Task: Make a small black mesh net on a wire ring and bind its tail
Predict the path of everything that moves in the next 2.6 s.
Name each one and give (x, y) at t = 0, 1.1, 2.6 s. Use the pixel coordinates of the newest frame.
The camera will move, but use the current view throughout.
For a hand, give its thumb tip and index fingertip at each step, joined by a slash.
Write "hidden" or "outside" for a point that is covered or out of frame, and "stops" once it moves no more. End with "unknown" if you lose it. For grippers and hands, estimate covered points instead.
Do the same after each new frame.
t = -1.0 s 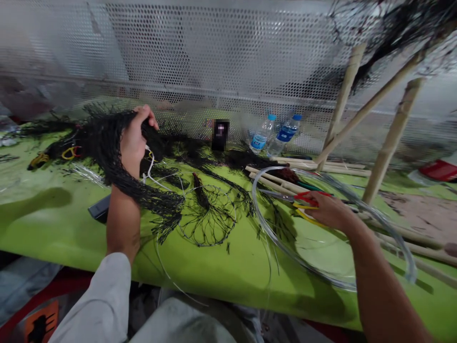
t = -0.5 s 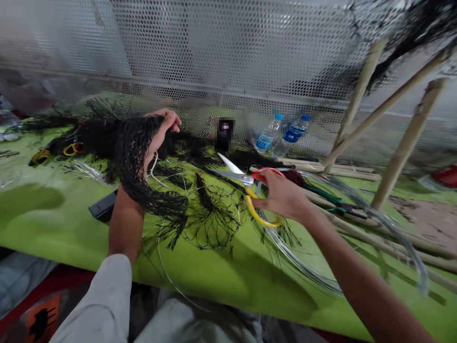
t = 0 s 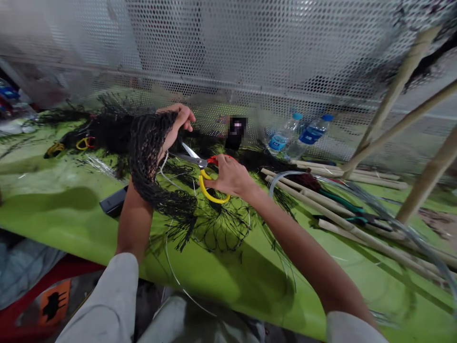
red and yellow scissors: (207, 171) (194, 168) (185, 164)
black mesh netting bundle: (149, 160) (146, 156) (139, 153)
left hand: (191, 104)/(193, 117) (197, 105)/(198, 122) (167, 97)/(175, 114)
right hand: (202, 178)/(215, 163) (187, 169)/(201, 165) (184, 160)/(193, 159)

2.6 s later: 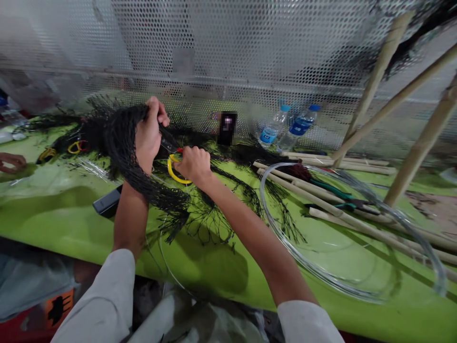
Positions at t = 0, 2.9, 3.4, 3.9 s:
red and yellow scissors: (176, 162) (223, 170) stops
black mesh netting bundle: (127, 152) (390, 204) hidden hidden
left hand: (151, 96)/(159, 112) (172, 172)/(180, 163) (171, 166)/(175, 157) (170, 165)/(177, 156)
right hand: (174, 158)/(183, 156) (394, 179)/(429, 196) (266, 245)/(267, 236) (296, 287)/(285, 273)

